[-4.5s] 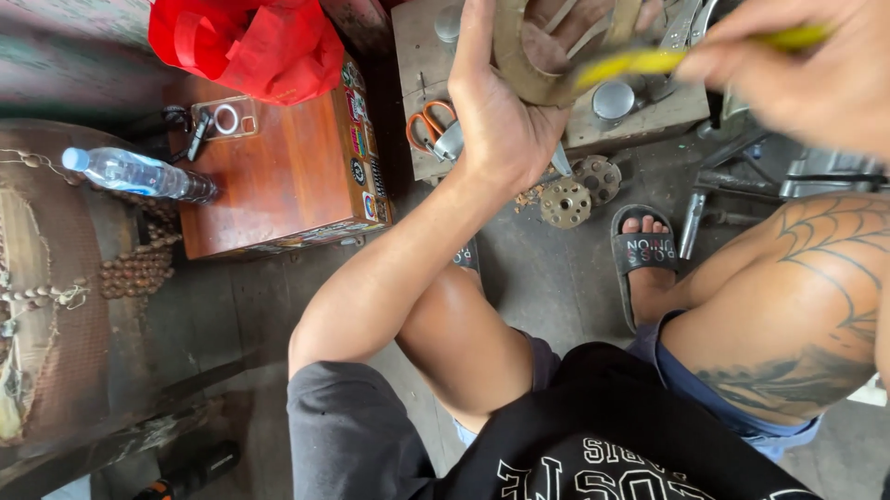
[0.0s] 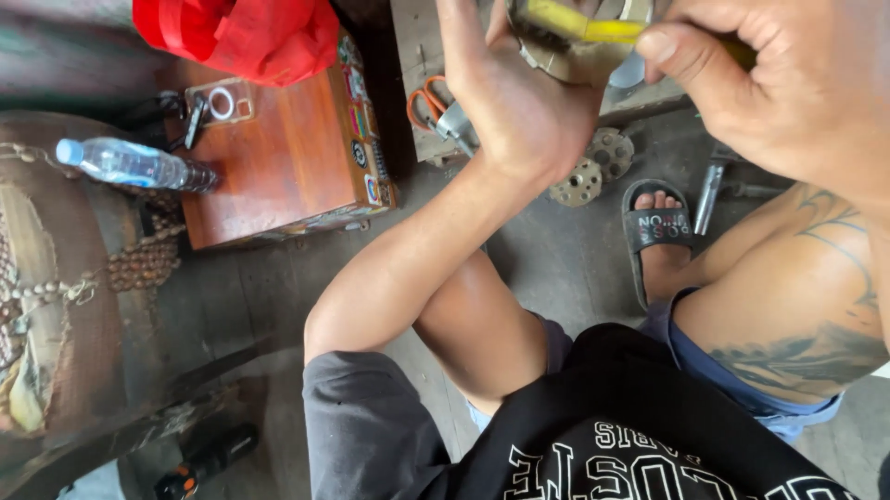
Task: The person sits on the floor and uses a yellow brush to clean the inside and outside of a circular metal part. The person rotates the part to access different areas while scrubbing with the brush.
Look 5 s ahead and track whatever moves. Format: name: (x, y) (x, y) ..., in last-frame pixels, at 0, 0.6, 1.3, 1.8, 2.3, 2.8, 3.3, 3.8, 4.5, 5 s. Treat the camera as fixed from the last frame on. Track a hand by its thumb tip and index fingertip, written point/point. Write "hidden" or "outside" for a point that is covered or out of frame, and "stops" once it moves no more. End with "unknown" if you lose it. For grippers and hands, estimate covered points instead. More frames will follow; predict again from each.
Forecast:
yellow wire brush: (633, 33) (640, 36) (667, 36) (671, 55) (646, 55) (639, 72) (645, 85) (697, 61) (683, 88) outside
ring-shaped metal clutch plate: (581, 17) outside outside outside (588, 9) (582, 15) (587, 13) (592, 21) (602, 7) (646, 22)
left hand: outside outside outside outside outside outside outside outside/(545, 23) outside outside
right hand: (646, 36)/(664, 80) (654, 33)/(681, 80) (673, 39)/(685, 78) (682, 50)/(692, 84) (654, 56)/(669, 88) (645, 72)/(667, 101) (658, 83)/(672, 104) (689, 76)/(699, 96) (679, 90)/(695, 109) outside/(771, 11)

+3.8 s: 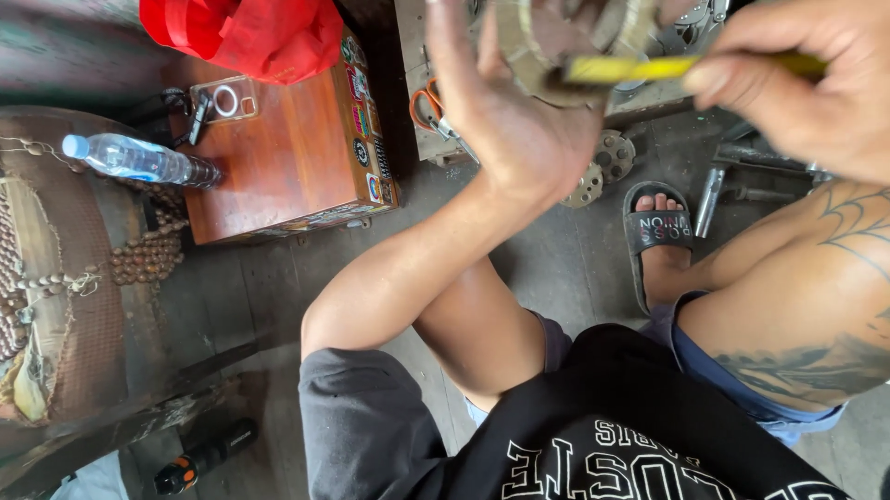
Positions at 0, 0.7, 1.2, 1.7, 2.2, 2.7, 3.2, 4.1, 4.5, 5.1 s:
yellow wire brush: (684, 67) (670, 93) outside outside outside (641, 11) (641, 24) (689, 25) (694, 45) (681, 95)
ring-shaped metal clutch plate: (577, 28) (587, 14) (630, 29) outside outside outside outside (624, 19) (624, 39) (615, 36)
left hand: outside/(532, 30) outside outside outside outside outside outside outside outside outside
right hand: (677, 81)/(687, 101) (666, 95)/(682, 113) outside/(757, 18) outside/(755, 4) outside/(741, 33) (677, 12)/(680, 49) (669, 19)/(686, 44) (686, 35)/(693, 49) (688, 54)/(704, 57) (678, 100)/(687, 91)

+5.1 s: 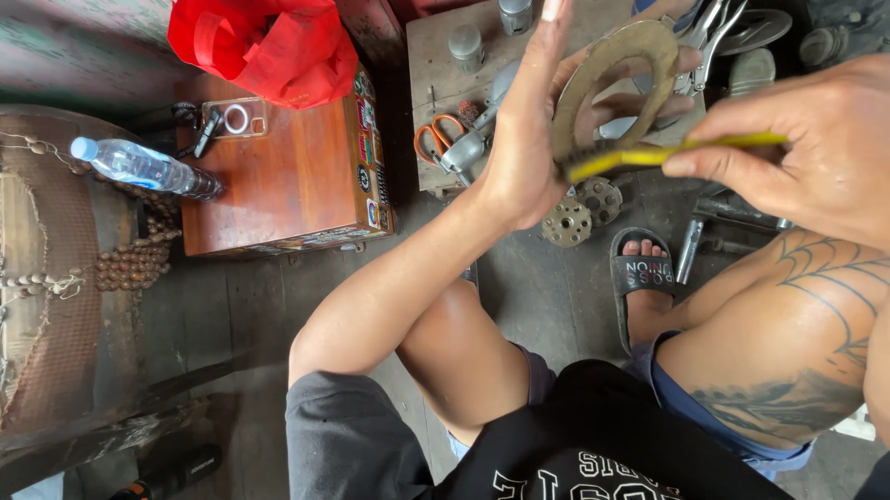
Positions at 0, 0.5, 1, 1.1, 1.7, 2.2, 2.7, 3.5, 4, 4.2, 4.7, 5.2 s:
yellow wire brush: (670, 154) (643, 138) (637, 102) (628, 108) (619, 111) (622, 114) (627, 125) (665, 65) (660, 81) (672, 67) (712, 43) (674, 43)
ring-shaped metal clutch plate: (616, 100) (598, 64) (503, 46) (495, 50) (499, 43) (523, 32) (540, 33) (521, 31) (533, 31) (539, 32) (588, 48) (608, 55)
left hand: (553, 8)/(681, 28) (483, 1)/outside (392, 50)/outside (383, 55)/outside (402, 25)/outside outside outside outside outside outside outside outside
right hand: (668, 158)/(675, 151) (651, 141)/(668, 148) (645, 122)/(664, 152) (646, 112)/(672, 154) (630, 119)/(662, 158) (645, 117)/(683, 158) (653, 127)/(673, 166) (657, 107)/(686, 156) (653, 122)/(678, 162) (669, 101)/(701, 145) (723, 58)/(757, 98) (692, 55)/(740, 109)

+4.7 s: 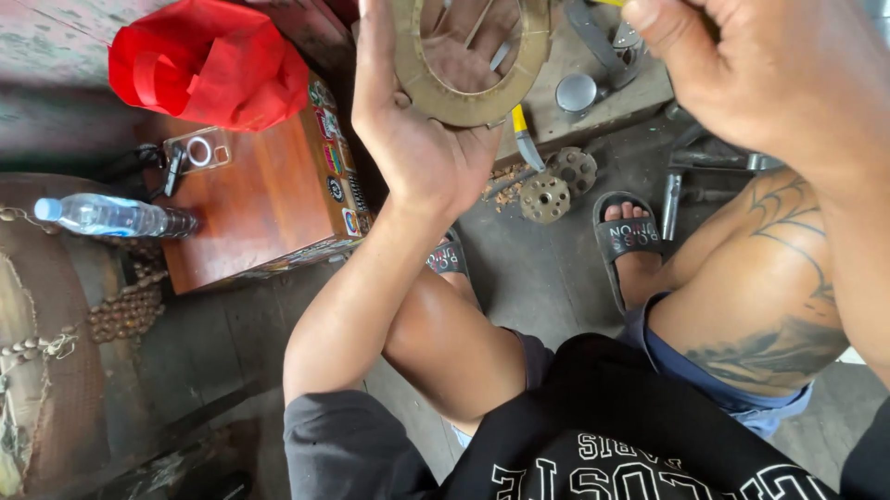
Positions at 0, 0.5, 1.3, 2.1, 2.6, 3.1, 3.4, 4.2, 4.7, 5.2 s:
yellow wire brush: (622, 3) (575, 12) (576, 9) (580, 8) (577, 21) (569, 23) (569, 20) (560, 22) outside (540, 16)
ring-shaped metal clutch plate: (470, 39) (494, 42) (484, 63) (515, 84) (492, 65) (464, 60) (471, 66) (523, 74) (532, 78) (497, 43)
left hand: (372, 1)/outside (384, 0)/outside (381, 24)/outside (427, 28)/(530, 6) (409, 26)/outside (369, 24)/outside (372, 35)/outside (420, 17)/outside (426, 36)/outside (399, 11)/outside
right hand: (635, 17)/(677, 52) (595, 22)/(654, 69) (592, 22)/(650, 71) (602, 17)/(634, 72) (598, 22)/(631, 77) (588, 33)/(629, 89) (594, 30)/(645, 85) (571, 53)/(602, 92) (568, 35)/(625, 96) (559, 43)/(610, 100)

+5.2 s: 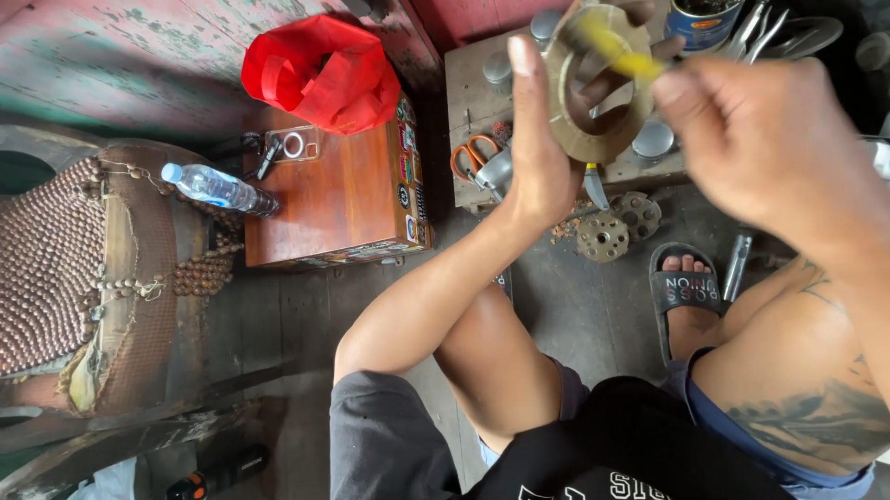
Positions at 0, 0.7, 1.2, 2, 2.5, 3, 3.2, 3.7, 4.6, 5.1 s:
yellow wire brush: (644, 68) (623, 117) (661, 71) (680, 52) (668, 75) (667, 155) (682, 172) (665, 144) (632, 168) (630, 152)
ring-shaped metal clutch plate: (599, 86) (609, 91) (608, 97) (611, 92) (616, 97) (624, 105) (626, 102) (605, 95) (568, 89) (549, 93)
left hand: (522, 50)/(609, 5) (522, 44)/(626, 5) (521, 38)/(641, 13) (548, 33)/(641, 27) (552, 36)/(650, 35) (580, 42)/(684, 60) (576, 35)/(680, 42) (528, 37)/(650, 29) (480, 58)/(563, 42) (473, 68)/(554, 41)
right hand: (657, 93)/(698, 149) (651, 119)/(678, 161) (664, 110)/(677, 148) (676, 88)/(710, 133) (670, 107)/(689, 138) (669, 157)/(688, 156) (679, 177)/(690, 174) (677, 147)/(689, 167) (647, 166)/(675, 201) (643, 155)/(676, 193)

